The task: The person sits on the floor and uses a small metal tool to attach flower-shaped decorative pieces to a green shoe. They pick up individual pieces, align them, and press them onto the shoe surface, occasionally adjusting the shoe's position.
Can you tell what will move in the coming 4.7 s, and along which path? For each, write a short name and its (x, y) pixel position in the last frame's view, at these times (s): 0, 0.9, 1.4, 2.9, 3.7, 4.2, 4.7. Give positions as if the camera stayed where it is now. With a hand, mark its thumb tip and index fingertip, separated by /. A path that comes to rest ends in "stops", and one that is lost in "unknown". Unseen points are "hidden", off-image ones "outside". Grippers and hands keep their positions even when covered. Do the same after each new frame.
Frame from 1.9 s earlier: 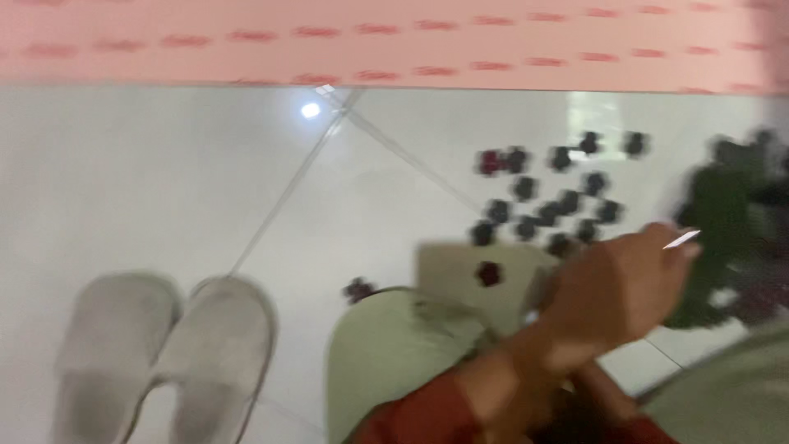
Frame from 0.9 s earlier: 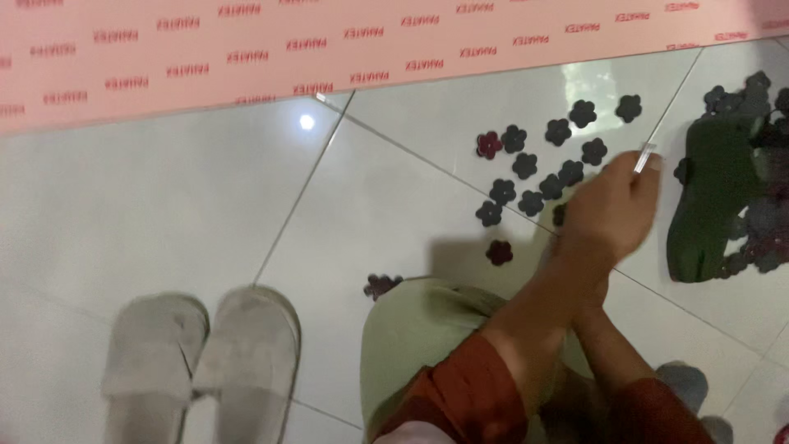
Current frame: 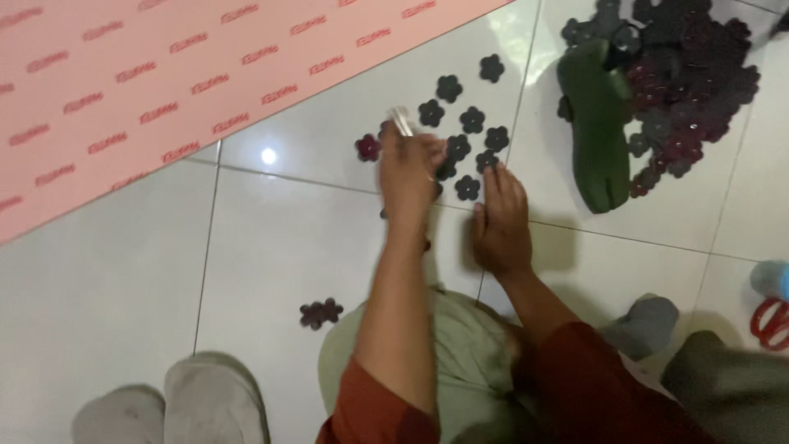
small metal punch tool: (402, 123) (232, 171) (240, 162) (245, 133) (320, 110) (245, 141) (251, 137)
black plastic bag: hidden hidden hidden outside (348, 81) outside outside
maroon flower piece with black back: (416, 243) (413, 250) (373, 148) hidden (287, 196) hidden hidden
left hand: (413, 133)/(415, 118) (211, 162)/(197, 144) (223, 152)/(209, 138) (251, 115)/(250, 101) (323, 95)/(319, 80) (250, 119)/(245, 111) (263, 116)/(255, 111)
right hand: (476, 200)/(486, 161) (417, 263)/(415, 242) (375, 176)/(369, 147) outside (366, 140)/(351, 64) outside outside

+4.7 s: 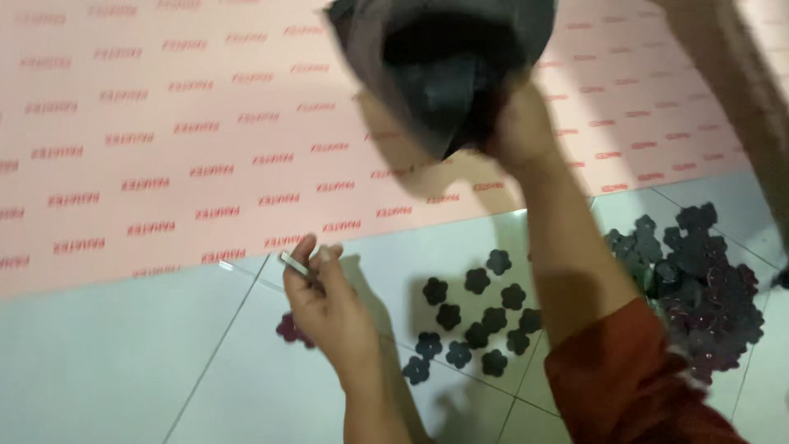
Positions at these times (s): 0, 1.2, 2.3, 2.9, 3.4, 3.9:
small metal punch tool: (301, 269) (261, 306) (364, 280) (371, 283) (373, 282) (386, 283)
black plastic bag: (441, 64) (447, 144) stops
maroon flower piece with black back: hidden (304, 329) (385, 276) (388, 279) (392, 279) (401, 281)
left hand: (322, 254)/(312, 243) (286, 318)/(267, 316) (381, 281)/(380, 270) (378, 287)/(381, 280) (382, 290)/(383, 278) (392, 289)/(392, 277)
right hand: (493, 64)/(470, 42) (545, 162)/(546, 158) (403, 285)/(397, 276) (398, 286)/(397, 276) (397, 288)/(399, 272) (402, 284)/(404, 269)

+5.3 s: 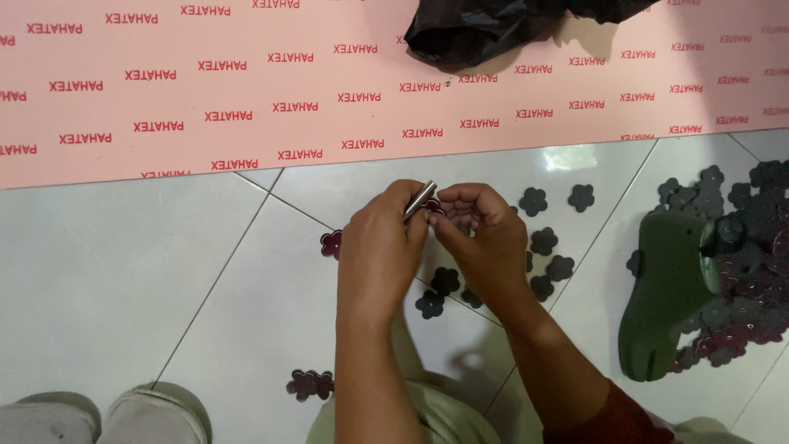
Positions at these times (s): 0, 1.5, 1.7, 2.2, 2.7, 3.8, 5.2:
small metal punch tool: (419, 200) (334, 184) (276, 195) (339, 214) (335, 224) (650, 132) hidden
maroon flower piece with black back: (433, 206) (486, 178) (487, 184) stops
maroon flower piece with black back: (332, 244) (332, 244) (332, 244) (344, 252) (351, 256) hidden outside
left hand: (421, 211)/(420, 195) (355, 165)/(345, 160) (310, 183)/(292, 182) (339, 237)/(333, 226) (328, 238)/(325, 234) (676, 136)/(654, 128) (610, 414)/(631, 418)
right hand: (432, 215)/(440, 193) (492, 182)/(496, 180) (498, 168)/(502, 173) (442, 98)/(450, 96) (421, 316)/(415, 307) (569, 404)/(562, 398) (704, 432)/(701, 426)

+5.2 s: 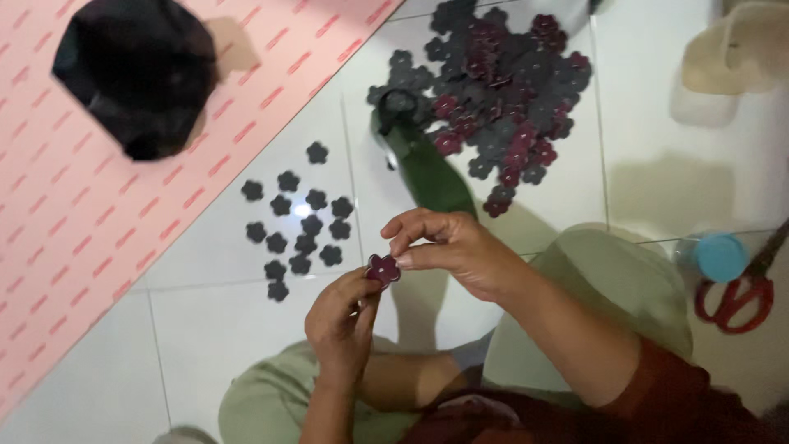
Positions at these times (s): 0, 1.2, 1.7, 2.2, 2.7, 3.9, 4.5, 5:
small metal punch tool: hidden (387, 327) (374, 293) (371, 205) (351, 207) (383, 237) (348, 202) (350, 200)
green shoe last: (425, 163) (425, 163) (425, 163) (416, 167) (416, 163) (429, 156) (467, 147) (437, 174)
maroon flower piece with black back: (383, 269) (395, 284) (385, 268) (384, 200) (380, 191) stops
left hand: (375, 286)/(370, 282) (386, 308)/(390, 299) (381, 288)/(378, 272) (381, 203)/(375, 202) (349, 201)/(341, 185) (370, 240)/(365, 211) (355, 201)/(333, 194) (358, 197)/(334, 190)
right hand: (406, 260)/(403, 257) (405, 282)/(400, 264) (398, 260)/(384, 244) (420, 211)/(439, 151) (417, 219)/(448, 150) (449, 210)/(458, 142) (473, 205)/(492, 144) (445, 218)/(457, 183)

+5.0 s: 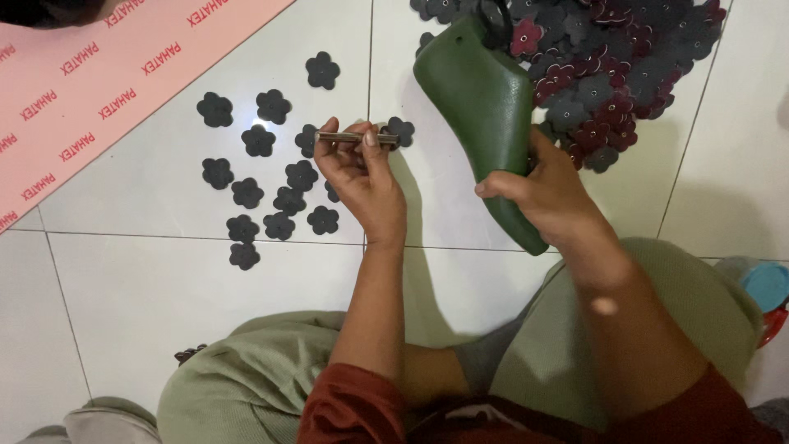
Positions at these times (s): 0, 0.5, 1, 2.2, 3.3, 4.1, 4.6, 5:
small metal punch tool: (357, 138) (359, 136) (362, 135) (403, 119) (292, 47) (281, 62) (287, 55) (370, 61)
green shoe last: (483, 123) (484, 118) (483, 119) (480, 124) (554, 69) (519, 86) (506, 91) (471, 101)
black flower piece: (322, 69) (322, 69) (322, 69) (322, 69) (322, 69) (322, 69) (322, 69) (376, 70)
left hand: (370, 136)/(334, 120) (372, 135)/(337, 119) (376, 134)/(342, 119) (406, 135)/(400, 111) (301, 41)/(276, 24) (291, 57)/(264, 45) (308, 54)/(282, 35) (377, 75)/(368, 54)
right hand: (484, 187)/(500, 140) (483, 187)/(489, 145) (481, 188)/(491, 143) (474, 236)/(497, 137) (540, 143)/(527, 112) (510, 153)/(503, 125) (502, 162)/(502, 132) (479, 184)/(482, 135)

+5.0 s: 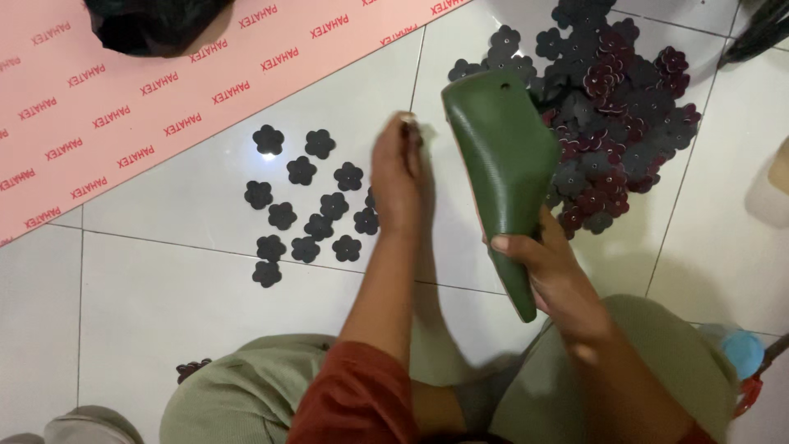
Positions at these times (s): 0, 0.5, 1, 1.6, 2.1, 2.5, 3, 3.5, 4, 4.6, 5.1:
small metal punch tool: (409, 125) hidden hidden (349, 205) (353, 202) (348, 202) (371, 195) (375, 195) (382, 186) (318, 174) (318, 176)
green shoe last: (503, 173) (500, 176) (510, 162) (538, 157) (520, 161) (511, 166) (492, 172) (432, 209) (453, 187) (548, 149) (523, 155)
left hand: (414, 136)/(408, 119) (465, 164)/(465, 141) (465, 166)/(467, 142) (361, 202)/(346, 194) (362, 199)/(347, 191) (357, 199)/(345, 192) (381, 195)/(377, 184) (386, 205)/(379, 183) (387, 195)/(382, 176) (330, 170)/(317, 162) (327, 172)/(313, 166)
right hand: (498, 239)/(499, 197) (506, 248)/(560, 172) (500, 240)/(548, 175) (508, 213)/(530, 176) (498, 220)/(522, 181) (493, 226)/(516, 183) (482, 236)/(512, 182) (450, 278)/(481, 196) (463, 262)/(493, 187) (515, 201)/(529, 175) (498, 207)/(512, 179)

